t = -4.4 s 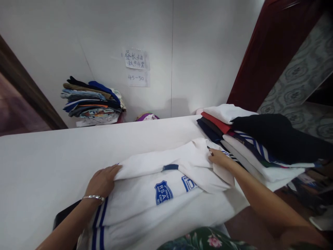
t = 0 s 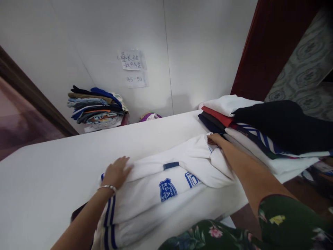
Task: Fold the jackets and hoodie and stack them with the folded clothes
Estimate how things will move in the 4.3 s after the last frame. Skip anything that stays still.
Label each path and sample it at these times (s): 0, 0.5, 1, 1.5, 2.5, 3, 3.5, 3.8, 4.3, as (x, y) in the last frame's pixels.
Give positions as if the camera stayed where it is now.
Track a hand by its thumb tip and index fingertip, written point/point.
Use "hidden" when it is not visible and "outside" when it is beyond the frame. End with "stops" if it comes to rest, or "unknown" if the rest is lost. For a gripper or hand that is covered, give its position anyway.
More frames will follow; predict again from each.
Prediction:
white jacket with blue stripes and badges: (165, 184) (167, 184) (178, 183) (175, 197) (170, 183) (172, 183) (168, 184) (167, 185) (169, 182)
left hand: (127, 168)/(127, 161) (150, 168)/(148, 158) (174, 174)/(173, 162) (249, 211)/(242, 186) (145, 173)/(151, 168) (133, 183)/(135, 178) (121, 166)/(120, 165) (115, 176)/(114, 173) (144, 165)/(140, 159)
right hand: (205, 134)/(205, 134) (221, 147)/(220, 148) (285, 144)/(273, 147) (240, 192)/(233, 184) (209, 149)/(208, 150) (207, 146)/(205, 145) (199, 139)/(201, 141) (200, 140)/(201, 142) (187, 146)/(185, 143)

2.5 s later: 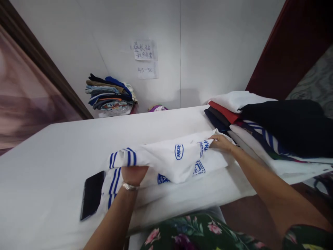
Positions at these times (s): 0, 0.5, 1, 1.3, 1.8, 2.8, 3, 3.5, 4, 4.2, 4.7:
white jacket with blue stripes and badges: (166, 168) (168, 169) (166, 170) (165, 171) (168, 169) (166, 170) (166, 171) (165, 170) (174, 167) (174, 168) (177, 169)
left hand: (144, 155)/(151, 152) (134, 163)/(136, 159) (125, 149)/(125, 148) (121, 156)/(120, 154) (146, 151)/(144, 145) (146, 154)/(143, 148) (146, 154)/(143, 148) (147, 154)/(144, 148) (149, 154)/(145, 149) (149, 155)/(145, 150) (138, 150)/(135, 147)
right hand: (209, 143)/(208, 144) (208, 140)/(206, 139) (201, 134)/(203, 135) (202, 135)/(203, 136) (188, 139)/(187, 136) (214, 133)/(212, 133) (214, 132)/(213, 133) (184, 145)/(184, 138) (186, 148)/(186, 141) (179, 148)/(178, 141) (165, 170)/(163, 158)

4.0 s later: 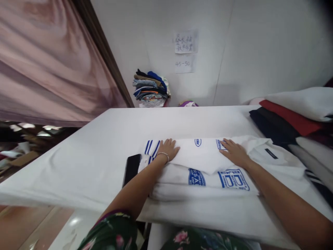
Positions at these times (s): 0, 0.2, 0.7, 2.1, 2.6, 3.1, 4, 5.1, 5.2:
white jacket with blue stripes and badges: (203, 168) (203, 168) (208, 171) (200, 168) (198, 169) (188, 166) (193, 166) (203, 168) (203, 167)
left hand: (179, 147)/(175, 141) (179, 148)/(175, 142) (170, 141)/(167, 137) unknown
right hand: (221, 150)/(220, 142) (213, 149)/(212, 141) (195, 168)/(193, 155) (194, 168)/(192, 155) (195, 166)/(193, 154) (193, 169)/(191, 155) (214, 154)/(216, 145) (189, 173)/(186, 160) (192, 170)/(187, 161)

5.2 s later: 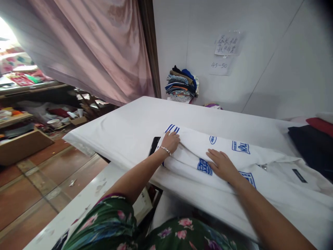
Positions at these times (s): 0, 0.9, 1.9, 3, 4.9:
white jacket with blue stripes and badges: (221, 163) (217, 163) (217, 161) (213, 161) (251, 168)
left hand: (178, 141)/(179, 144) (177, 134)/(180, 133) (173, 132)/(175, 133) unknown
right hand: (209, 162)/(205, 154) (213, 158)/(206, 150) (214, 159)/(207, 152) (201, 159)/(202, 149) (299, 148)/(262, 141)

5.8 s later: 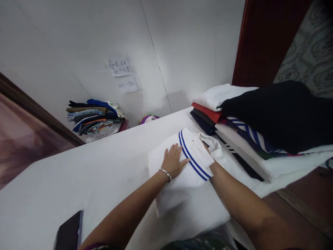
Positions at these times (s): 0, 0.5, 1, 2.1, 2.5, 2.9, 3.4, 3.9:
white jacket with blue stripes and badges: (182, 167) (187, 163) (190, 164) (188, 168) (191, 168) (192, 163) (186, 164) (194, 165)
left hand: (187, 159)/(181, 146) (208, 149)/(200, 140) (177, 141)/(174, 136) (160, 149)/(160, 147) (160, 148)/(161, 150) (160, 148)/(161, 150) (163, 140)/(164, 146) (162, 144)/(162, 150)
right hand: (199, 139)/(192, 139) (211, 131)/(202, 136) (209, 139)/(207, 130) (192, 131)/(195, 127) (198, 131)/(199, 130) (173, 178)/(168, 166) (177, 200)/(171, 202) unknown

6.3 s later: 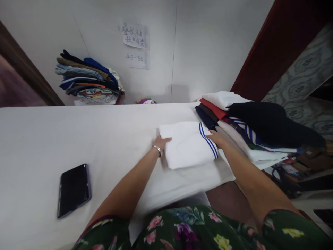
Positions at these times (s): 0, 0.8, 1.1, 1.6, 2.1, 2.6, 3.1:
white jacket with blue stripes and badges: (187, 144) (170, 147) (169, 145) stops
left hand: (173, 138)/(167, 134) (149, 173)/(144, 151) (145, 169)/(148, 156) (143, 172)/(149, 158) (138, 172)/(145, 156) (139, 173)/(147, 157) (166, 167)/(165, 151)
right hand: (205, 135)/(207, 130) (192, 163)/(191, 149) (194, 160)/(185, 154) (192, 159)/(184, 155) (191, 158)/(184, 153) (188, 158)/(174, 152) (186, 161)/(175, 154)

